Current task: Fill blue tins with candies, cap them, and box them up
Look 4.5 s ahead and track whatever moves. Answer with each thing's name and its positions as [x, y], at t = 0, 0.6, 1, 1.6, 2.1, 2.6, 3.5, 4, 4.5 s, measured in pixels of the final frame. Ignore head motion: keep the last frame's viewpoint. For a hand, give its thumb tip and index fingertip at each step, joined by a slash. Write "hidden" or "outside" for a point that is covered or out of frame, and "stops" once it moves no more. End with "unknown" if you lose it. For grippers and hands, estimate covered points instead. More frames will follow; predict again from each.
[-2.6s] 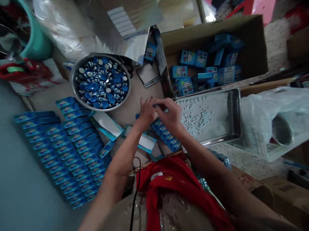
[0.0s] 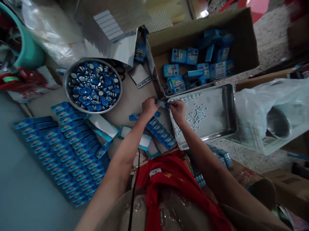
blue candy tin: [134, 117] [134, 117] [140, 117] [128, 112] [130, 111] [130, 111] [130, 111] [130, 111] [132, 110]
blue candy tin: [166, 105] [170, 106] [163, 107] [134, 108] [131, 116] [131, 116] [131, 116] [131, 116] [131, 109]
blue candy tin: [159, 103] [162, 105] [155, 117] [155, 117] [150, 112] [139, 112] [140, 110] [140, 109] [133, 104]
teal cardboard display tray: [135, 137] [135, 137] [135, 137] [135, 137] [135, 137] [139, 139] [138, 145] [136, 151] [134, 152]
left hand: [160, 102]/[157, 101] [161, 104]/[159, 102] [135, 123]/[137, 112] [131, 116]/[122, 110] [132, 125]/[120, 113] [130, 144]/[127, 138] [132, 154]/[132, 149] [131, 157]/[129, 152] [123, 115]/[126, 108]
right hand: [171, 106]/[168, 104] [169, 106]/[172, 104] [166, 112]/[165, 103] [136, 111]/[136, 105] [151, 112]/[151, 106] [145, 110]/[147, 100] [131, 116]/[134, 100] [139, 109]/[136, 98] [133, 108]/[130, 99]

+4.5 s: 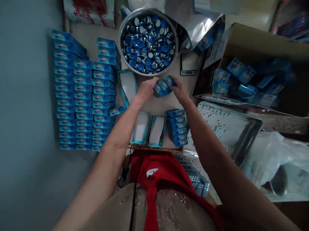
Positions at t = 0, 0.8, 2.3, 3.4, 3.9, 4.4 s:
blue candy tin: [159, 89] [145, 122] [165, 90] hidden [171, 87] [171, 87]
blue candy tin: [164, 85] [144, 118] [167, 86] hidden [174, 82] [174, 82]
blue candy tin: [169, 81] [146, 111] [170, 81] hidden [177, 78] [177, 78]
teal cardboard display tray: [141, 128] [144, 132] hidden [158, 106] [166, 92] [166, 94]
bunch of three blue tins: [107, 51] [107, 51] [107, 51] [124, 78] [160, 98] [159, 99]
left hand: [153, 87]/[159, 82] [137, 128]/[139, 121] unknown
right hand: [167, 86]/[167, 76] [146, 127]/[150, 103] [160, 89]/[170, 71] [130, 94]/[132, 60] [161, 109]/[160, 101] [161, 108]/[164, 95]

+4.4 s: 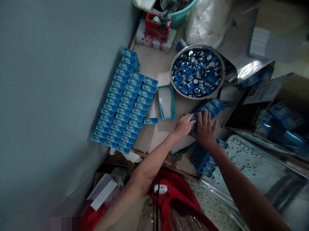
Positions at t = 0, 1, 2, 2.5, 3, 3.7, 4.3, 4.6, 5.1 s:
teal cardboard display tray: [167, 102] [170, 111] [169, 122] [169, 117] [168, 117] [168, 117] [168, 117] [170, 116] [173, 114]
bunch of three blue tins: [149, 88] [148, 88] [169, 106] [169, 106] [176, 104] stops
bunch of three blue tins: [141, 106] [141, 106] [141, 106] [141, 106] [142, 103] [141, 108] [144, 103] [161, 114] [172, 121]
left hand: [193, 121]/[194, 114] [171, 128]/[174, 125] [165, 136]/[170, 135] [169, 131]/[172, 131] [143, 132]/[147, 128] [145, 130]/[145, 119] [146, 126]/[145, 116] [152, 134]/[152, 126] [166, 133]/[165, 124]
right hand: [193, 126]/[199, 115] [144, 95]/[144, 76] [169, 113]/[170, 88] [167, 113]/[167, 95] [139, 111]/[140, 92] [138, 113]/[142, 90] [137, 107]/[143, 88] [158, 124]/[164, 97] [168, 133]/[162, 123]

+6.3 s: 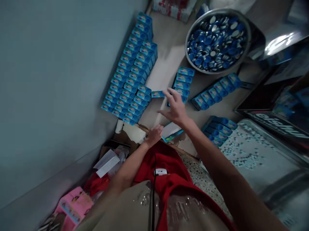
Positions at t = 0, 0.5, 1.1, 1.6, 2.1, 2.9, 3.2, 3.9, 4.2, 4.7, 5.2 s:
teal cardboard display tray: [172, 132] [164, 126] [164, 126] [164, 130] [170, 126] [170, 128] [172, 126] stops
bunch of three blue tins: [142, 96] [144, 98] [144, 92] [168, 121] [172, 117] [178, 114] [177, 116] stops
bunch of three blue tins: [132, 112] [132, 112] [132, 112] [132, 112] [132, 112] [132, 112] [133, 111] [135, 110] [133, 110] [159, 140] [174, 135]
left hand: [161, 130]/[163, 127] [139, 121]/[138, 114] [142, 119]/[143, 110] [158, 127]/[158, 119] [162, 123]/[164, 115] [155, 129]/[157, 127] [131, 125]/[132, 119] [127, 126]/[129, 126] [127, 125]/[128, 125] [139, 130]/[140, 126] [168, 145]/[169, 133]
right hand: [157, 109]/[159, 89] [141, 105]/[144, 83] [137, 99]/[141, 79] [164, 129]/[179, 113] [168, 122]/[175, 107] [156, 124]/[166, 109] [129, 119]/[136, 100] [132, 119]/[135, 99] [130, 114]/[133, 96] [156, 148]/[158, 134] [167, 143]/[165, 136]

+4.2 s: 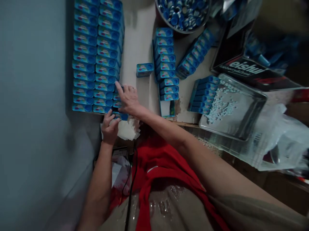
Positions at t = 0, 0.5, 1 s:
bunch of three blue tins: [120, 99] [163, 119] [174, 109]
blue candy tin: [120, 116] [125, 110] [128, 109]
left hand: [119, 120]/[120, 121] [138, 119]/[136, 115] [174, 120]/[170, 109]
right hand: [118, 107]/[113, 82] [162, 129]/[159, 115] [169, 122]/[165, 116]

